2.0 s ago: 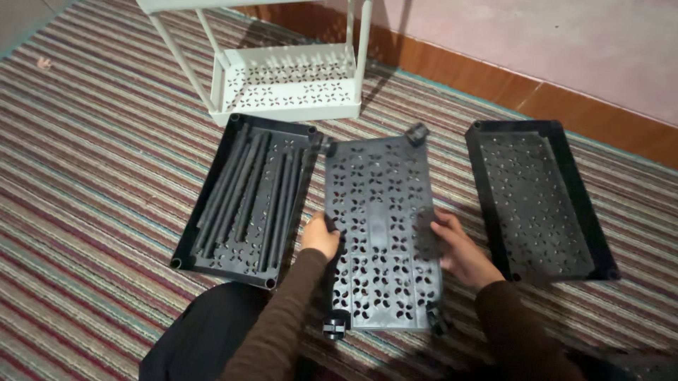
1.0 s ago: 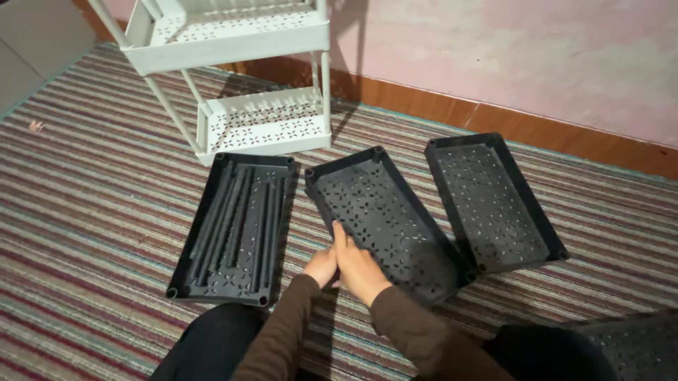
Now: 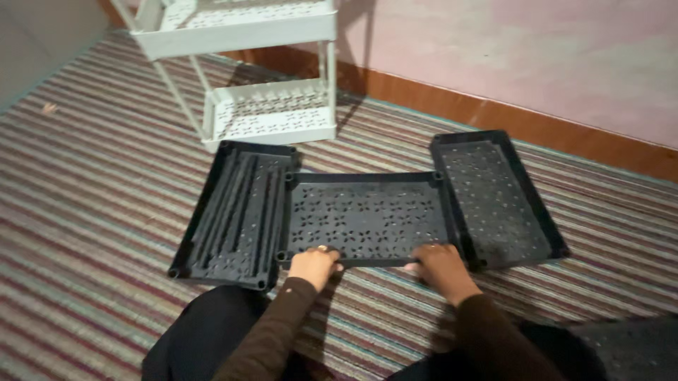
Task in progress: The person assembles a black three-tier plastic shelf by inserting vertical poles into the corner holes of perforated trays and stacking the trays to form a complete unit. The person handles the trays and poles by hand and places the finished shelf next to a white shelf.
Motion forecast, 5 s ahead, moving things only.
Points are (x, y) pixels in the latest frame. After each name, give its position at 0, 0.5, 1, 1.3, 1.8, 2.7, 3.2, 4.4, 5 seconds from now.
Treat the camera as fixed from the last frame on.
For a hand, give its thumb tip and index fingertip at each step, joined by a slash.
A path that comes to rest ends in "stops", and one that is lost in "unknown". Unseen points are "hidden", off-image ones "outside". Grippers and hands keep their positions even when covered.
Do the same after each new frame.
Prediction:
black plastic pole: (271, 222) (271, 222) (271, 222) (262, 207) (245, 228) (272, 209) (275, 212) (271, 226) (272, 206)
black plastic pole: (261, 224) (261, 224) (261, 224) (261, 224) (261, 224) (261, 224) (261, 224) (261, 224) (274, 226)
left hand: (340, 265)/(334, 260) (265, 215)/(263, 213) (263, 246)/(253, 240) (262, 237)/(263, 236) (268, 244)/(277, 244) (291, 248)/(286, 233) (294, 246)/(287, 234) (285, 255)/(282, 238) (269, 270)/(260, 265)
right hand: (408, 268)/(416, 261) (419, 249)/(421, 243) (401, 248)/(399, 242) (320, 237)/(318, 228) (281, 229)/(261, 215) (277, 224)/(276, 214) (276, 222)/(276, 213) (271, 237)/(264, 228) (266, 217)/(267, 206)

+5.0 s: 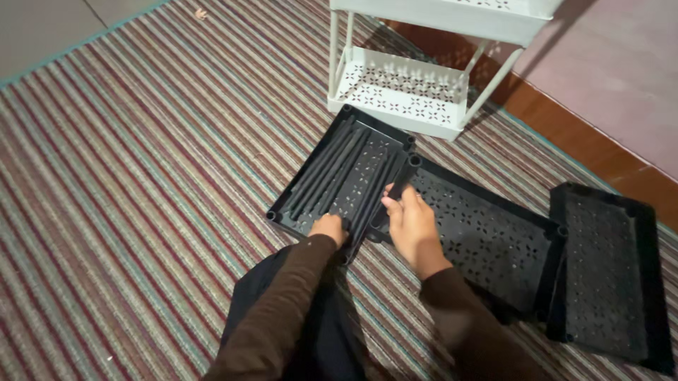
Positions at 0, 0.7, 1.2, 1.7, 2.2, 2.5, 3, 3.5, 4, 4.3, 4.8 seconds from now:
black plastic pole: (397, 190) (408, 201) stops
black plastic pole: (368, 196) (362, 138) (540, 225) (656, 288) (663, 309) (663, 312) (668, 320) (661, 312) (662, 315) (666, 317) (639, 306)
left hand: (346, 232)/(338, 224) (350, 167)/(342, 154) (548, 220)/(523, 227) (653, 307)/(664, 265) (657, 323)/(662, 299) (652, 325)/(655, 303) (646, 323)/(661, 312) (654, 323)/(664, 308) (644, 321)/(654, 306) (632, 323)/(642, 292) (384, 236)/(382, 227)
right hand: (388, 199)/(392, 187) (426, 213)/(434, 192) (519, 229)/(548, 191) (619, 288)/(634, 274) (611, 309)/(630, 298) (608, 312)/(623, 298) (608, 315)/(628, 300) (601, 312)/(618, 299) (597, 315)/(621, 301) (605, 312)/(622, 298) (611, 300)/(650, 319)

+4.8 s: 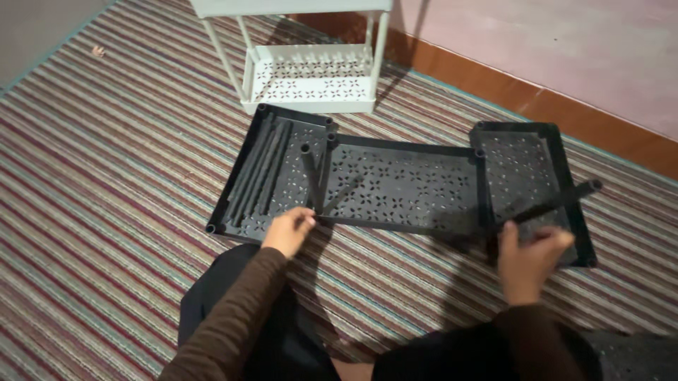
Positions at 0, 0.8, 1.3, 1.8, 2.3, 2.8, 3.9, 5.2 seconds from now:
black plastic pole: (275, 169) (282, 170) (273, 148) (336, 94) (337, 87) (331, 86) (333, 84) (320, 93)
left hand: (312, 221)/(311, 212) (266, 208)/(265, 203) (274, 149)/(269, 140) (334, 86)/(331, 69) (338, 80)/(330, 62) (331, 75)/(326, 60) (339, 71)/(330, 60) (322, 186)/(322, 180)
right hand: (509, 223)/(541, 231) (312, 190)/(309, 183) (297, 157)/(292, 131) (335, 107)/(333, 91) (337, 99)/(335, 84) (333, 97)/(327, 80) (332, 98)/(337, 90) (310, 96)/(317, 92)

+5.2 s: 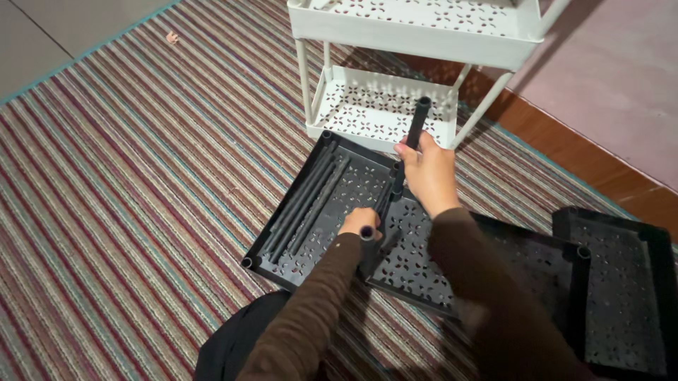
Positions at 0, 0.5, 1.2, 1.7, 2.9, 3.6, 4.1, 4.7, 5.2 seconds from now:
black plastic pole: (319, 206) (319, 206) (319, 204) (481, 91) outside outside outside outside (646, 225)
left hand: (377, 230)/(377, 222) (380, 232)/(368, 225) (308, 237)/(301, 232) (401, 185)/(407, 168) (617, 246)/(626, 226) (558, 268)/(568, 224) (528, 259)/(550, 234) (536, 281)/(554, 240) (367, 286)/(365, 279)
right hand: (400, 146)/(408, 142) (409, 159)/(425, 143) (445, 253)/(446, 242) (484, 201)/(477, 189) (674, 229)/(676, 221) (644, 222)/(651, 214) (660, 228)/(670, 224) (650, 226)/(662, 221) (650, 237)/(648, 208)

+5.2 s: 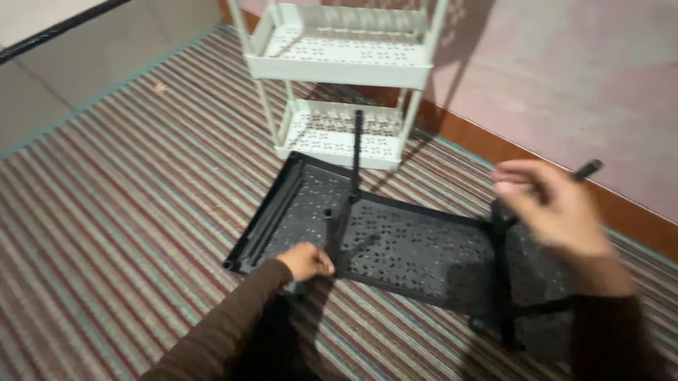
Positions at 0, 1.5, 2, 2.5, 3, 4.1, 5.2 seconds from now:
black perforated tray without wheels: (540, 280) (540, 280) (540, 280) (540, 280) (540, 280) (563, 279) outside
bunch of black plastic poles: (272, 217) (293, 218) (302, 220) (292, 221) (280, 225) stops
left hand: (331, 272)/(332, 267) (273, 247)/(272, 246) (283, 248)/(276, 233) (295, 247)/(286, 226) (475, 317)/(459, 304) (516, 330)/(506, 318) (636, 97)/(618, 97)
right hand: (505, 191)/(507, 172) (305, 249)/(305, 243) (313, 278)/(334, 267) (330, 288)/(327, 271) (506, 239)/(505, 209) (572, 346)/(562, 358) outside

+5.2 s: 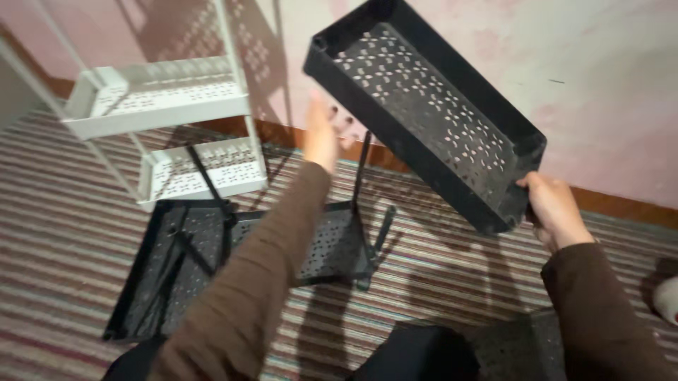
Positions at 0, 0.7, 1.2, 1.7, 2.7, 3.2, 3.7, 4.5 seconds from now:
black perforated tray without wheels: (426, 114) (296, 158) (296, 163) (299, 164) (295, 173) (292, 168) (292, 172) (296, 173)
left hand: (315, 95)/(329, 97) (150, 173)/(165, 176) (159, 184)/(174, 186) (155, 184)/(170, 186) (146, 199)/(168, 221) (151, 193)/(171, 218) (146, 193)/(169, 215) (148, 197)/(177, 222)
right hand: (526, 180)/(515, 184) (394, 150)/(388, 159) (391, 152)/(383, 164) (388, 153)/(382, 163) (407, 165)/(397, 182) (397, 169)/(385, 201) (403, 180)/(377, 212) (403, 183)/(382, 210)

